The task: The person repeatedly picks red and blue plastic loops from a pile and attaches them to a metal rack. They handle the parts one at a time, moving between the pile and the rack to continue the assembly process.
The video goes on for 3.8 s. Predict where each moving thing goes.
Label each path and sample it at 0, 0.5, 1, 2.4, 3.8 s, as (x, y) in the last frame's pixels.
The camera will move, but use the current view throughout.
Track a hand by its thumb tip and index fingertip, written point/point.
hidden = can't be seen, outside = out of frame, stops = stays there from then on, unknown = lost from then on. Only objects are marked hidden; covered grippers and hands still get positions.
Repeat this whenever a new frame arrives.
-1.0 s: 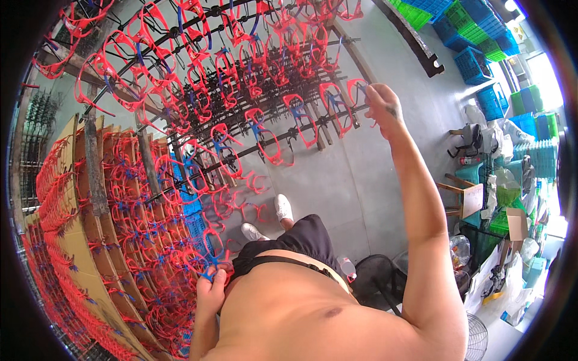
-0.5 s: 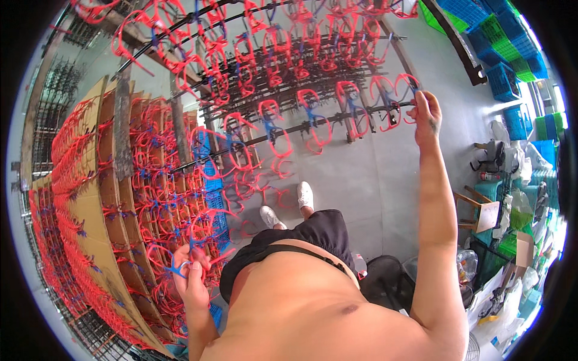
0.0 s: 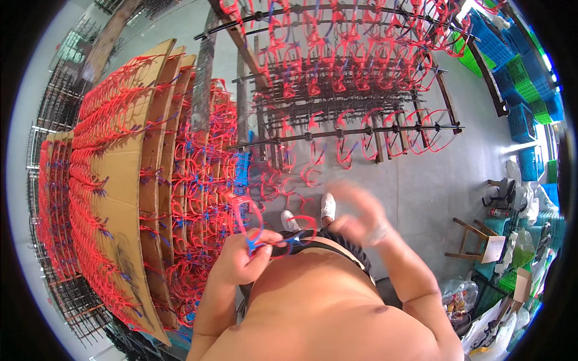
red and blue plastic glasses frame: (293, 240) (290, 214) (275, 139) (279, 143) (254, 137)
red and blue plastic glasses frame: (250, 240) (182, 238) (204, 235) (241, 123) (237, 215)
left hand: (264, 248)/(272, 240) (194, 240)/(198, 222) (205, 245)/(211, 232) (272, 135)/(263, 121) (213, 199)/(224, 199)
right hand: (347, 211)/(347, 194) (300, 224)/(292, 210) (274, 136)/(274, 142) (276, 152)/(278, 148) (248, 225)/(246, 210)

